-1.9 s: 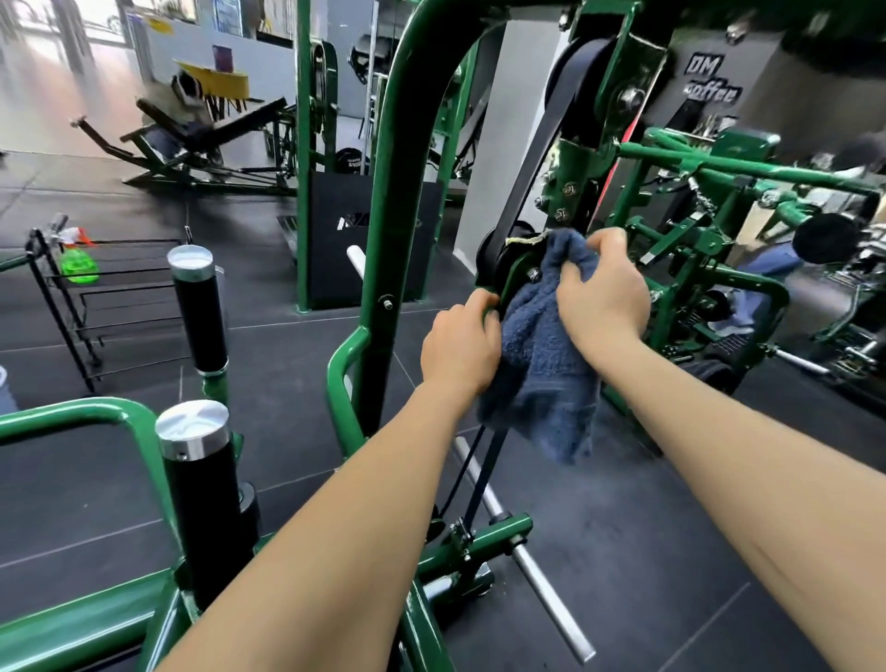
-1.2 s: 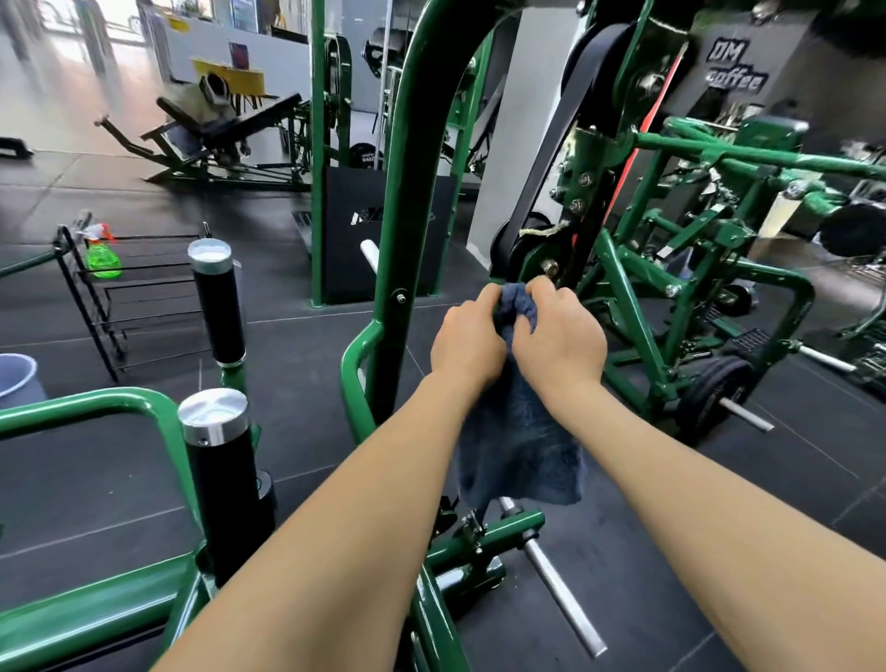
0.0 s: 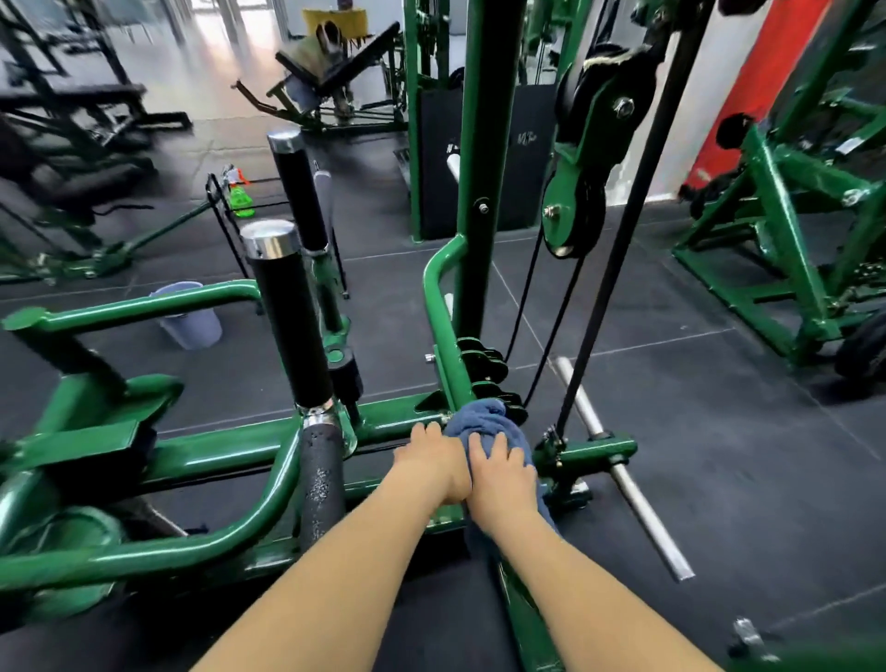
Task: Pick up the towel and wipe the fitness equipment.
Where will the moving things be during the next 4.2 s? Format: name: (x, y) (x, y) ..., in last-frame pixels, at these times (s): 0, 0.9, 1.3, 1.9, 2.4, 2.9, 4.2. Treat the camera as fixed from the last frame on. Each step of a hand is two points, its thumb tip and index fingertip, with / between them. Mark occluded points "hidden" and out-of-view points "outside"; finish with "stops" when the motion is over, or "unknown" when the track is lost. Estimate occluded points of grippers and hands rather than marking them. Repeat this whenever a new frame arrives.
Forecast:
blue towel: (487, 430) (539, 595) (351, 418) (295, 382) (306, 361) (279, 372) (258, 388)
left hand: (456, 473)/(449, 450) (358, 385)/(310, 423) (327, 364)/(299, 329) (324, 362)/(333, 345) (337, 359)/(337, 345) (325, 331)/(337, 334) (327, 411)/(352, 398)
right hand: (472, 486)/(479, 426) (508, 500)/(528, 494) (321, 317)/(355, 263) (238, 231)/(253, 226) (243, 246)/(261, 221) (256, 254)/(283, 213) (232, 316)/(326, 244)

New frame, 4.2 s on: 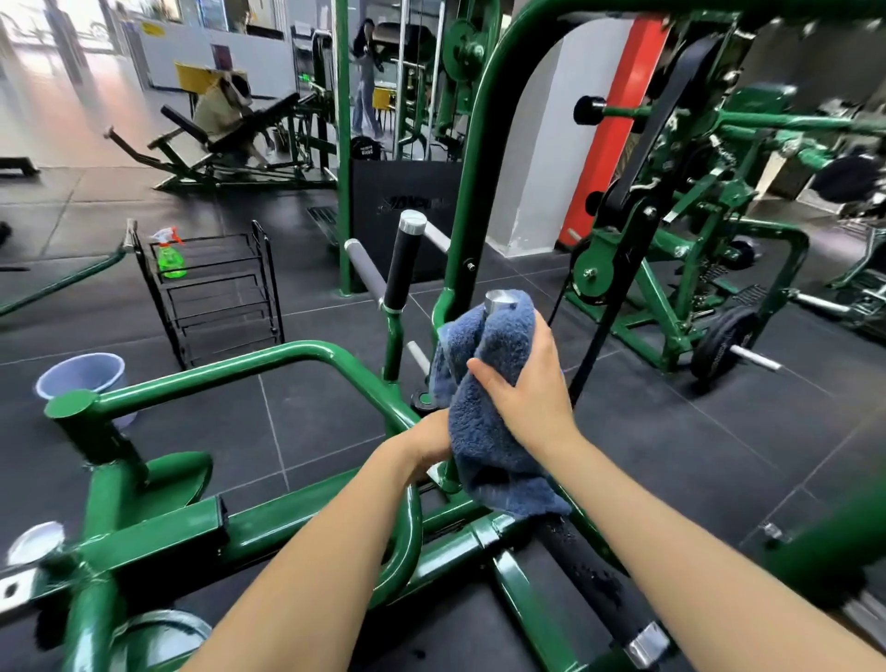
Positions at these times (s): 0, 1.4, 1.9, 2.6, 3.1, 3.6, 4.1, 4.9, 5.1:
blue towel: (485, 416) (526, 495) (527, 491) (558, 461) (520, 495) (530, 484) (526, 476) (543, 515) (536, 524)
left hand: (484, 436)/(492, 425) (498, 373)/(485, 385) (499, 372)/(483, 389) (501, 373)/(479, 395) (473, 386)/(479, 390) (462, 438)/(464, 425) (455, 427)/(463, 427) (461, 451)/(468, 426) (435, 422)/(477, 461)
right hand: (466, 362)/(523, 305) (475, 440)/(478, 404) (476, 448)/(483, 436) (467, 460)/(501, 423) (495, 440)/(503, 436) (485, 445)/(477, 429) (486, 445)/(476, 421) (497, 432)/(516, 436) (465, 445)/(483, 439)

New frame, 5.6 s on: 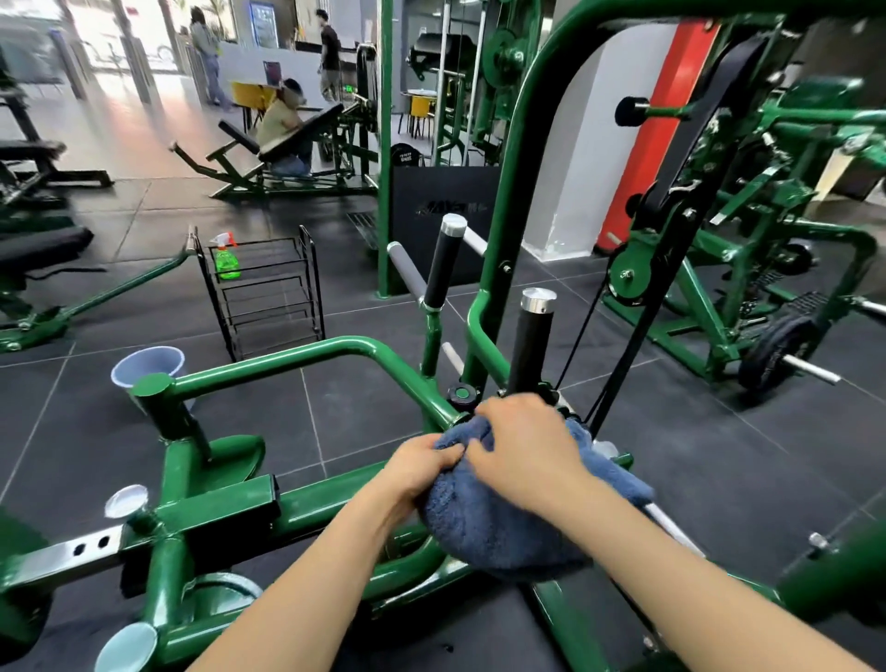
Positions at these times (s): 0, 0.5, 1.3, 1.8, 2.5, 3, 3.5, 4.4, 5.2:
blue towel: (501, 515) (465, 483) (513, 541) (541, 575) outside (815, 653) (616, 650) (629, 602) outside
left hand: (462, 462)/(471, 457) (468, 389)/(473, 406) (507, 475)/(519, 478) (553, 497)/(553, 460) (714, 660)/(714, 646) (733, 543)/(738, 531) (536, 505)/(543, 517) (536, 448)/(561, 478) (591, 527)/(607, 590)
right hand: (472, 437)/(482, 430) (529, 381)/(557, 367) (511, 380)/(525, 363) (562, 436)/(570, 411) (710, 582)/(682, 559) (842, 496)/(853, 549) (588, 534)/(615, 512) (538, 448)/(543, 454) (602, 564)/(630, 553)

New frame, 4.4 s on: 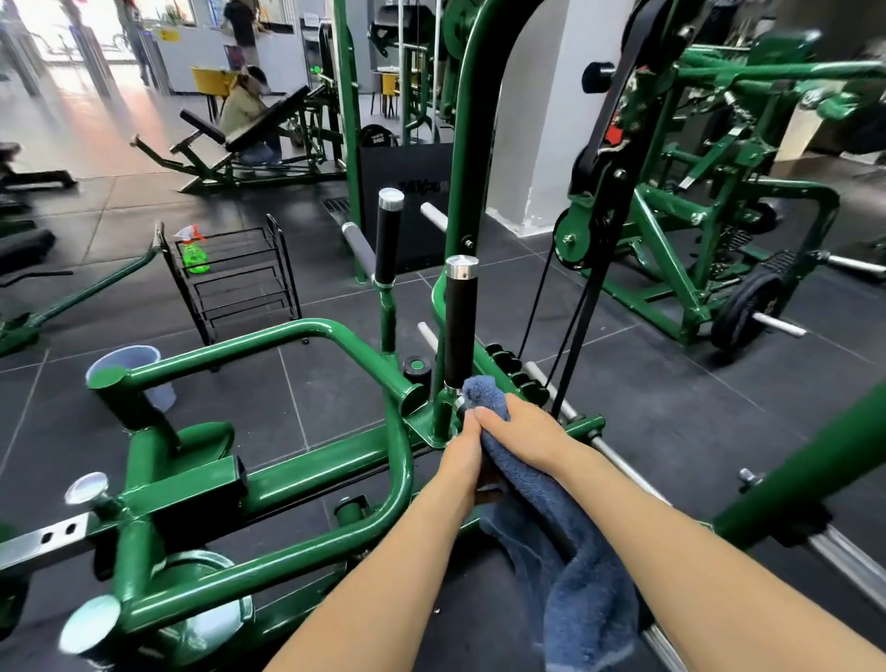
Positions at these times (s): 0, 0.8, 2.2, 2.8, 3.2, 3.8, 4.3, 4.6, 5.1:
blue towel: (561, 540) (590, 625) (533, 534) (552, 509) (563, 568) (559, 572) (606, 662) (564, 650) (581, 649)
left hand: (478, 409)/(504, 436) (522, 475)/(535, 530) (445, 429)/(472, 438) (454, 413)/(481, 427) (472, 419)/(485, 433) (504, 441)/(488, 428) (557, 502)/(539, 468) (566, 512)/(549, 457) (574, 516)/(577, 476)
right hand: (477, 408)/(486, 414) (526, 506)/(556, 496) (479, 439)/(490, 390) (473, 407)/(486, 395) (482, 423)/(491, 387) (505, 468)/(517, 442) (560, 476)/(576, 474) (618, 521)/(601, 525) (575, 519)/(577, 527)

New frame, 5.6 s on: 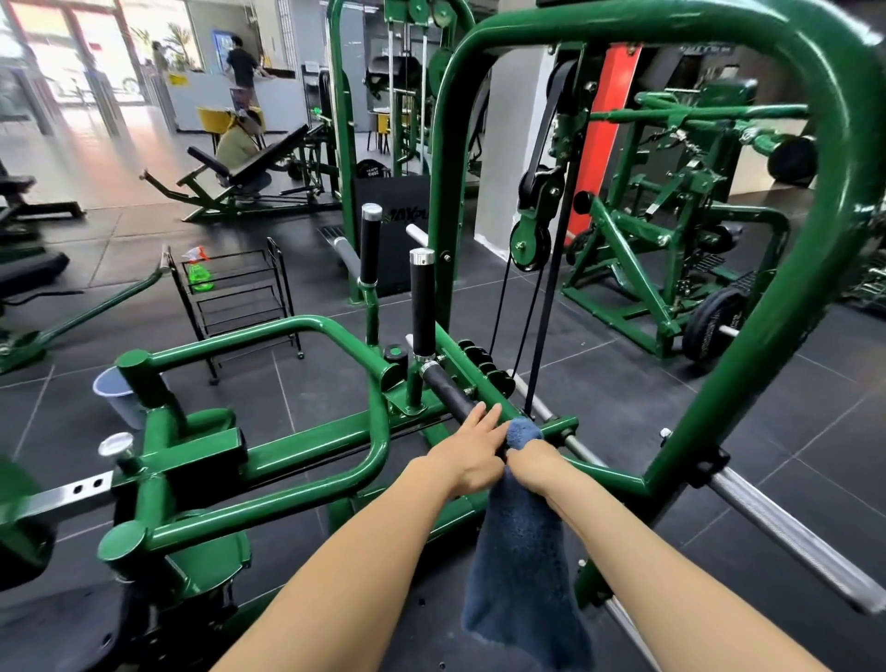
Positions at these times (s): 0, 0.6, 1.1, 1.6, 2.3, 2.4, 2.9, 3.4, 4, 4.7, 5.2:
blue towel: (521, 554) (568, 532) (498, 441) (472, 363) (352, 449) (358, 439) (385, 440) (383, 428) (387, 435) (405, 451) (423, 466)
left hand: (489, 460)/(507, 413) (477, 443)/(496, 392) (388, 428)/(402, 422) (413, 410)/(420, 401) (375, 398)/(375, 408) (383, 388)/(374, 386) (401, 380)/(400, 377) (369, 398)/(389, 387) (375, 426)/(377, 413) (384, 432)/(399, 395) (381, 435)/(400, 395)
right hand: (515, 452)/(519, 454) (539, 381)/(555, 365) (431, 383)/(452, 374) (413, 340)/(428, 332) (382, 403)/(379, 420) (390, 382)/(396, 392) (386, 407)/(408, 378) (393, 426)/(405, 394) (407, 429)/(394, 393) (396, 415)/(428, 391) (406, 405)/(427, 392)

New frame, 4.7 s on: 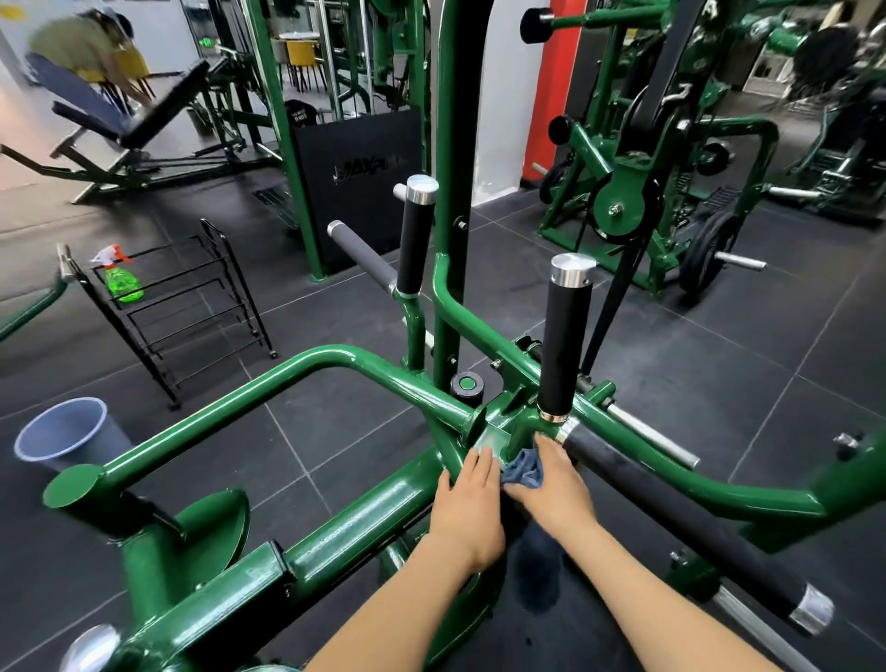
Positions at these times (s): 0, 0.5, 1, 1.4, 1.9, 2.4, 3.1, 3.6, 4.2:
blue towel: (530, 533) (563, 552) (546, 553) (522, 544) (477, 466) (521, 582) (526, 667) (527, 502) (535, 600)
left hand: (491, 510)/(492, 449) (488, 516)/(493, 447) (476, 511)/(494, 445) (487, 512)/(492, 449) (482, 533)/(446, 503) (490, 547)/(478, 556) (460, 552)/(455, 558) (447, 553)/(450, 582) outside/(534, 608)
right hand: (503, 483)/(529, 435) (510, 465)/(525, 434) (509, 461)/(524, 440) (508, 501)/(507, 474) (481, 465)/(479, 427) (469, 497)/(448, 458) (501, 582)/(470, 520) (465, 503)/(452, 485) (539, 541)/(527, 513)

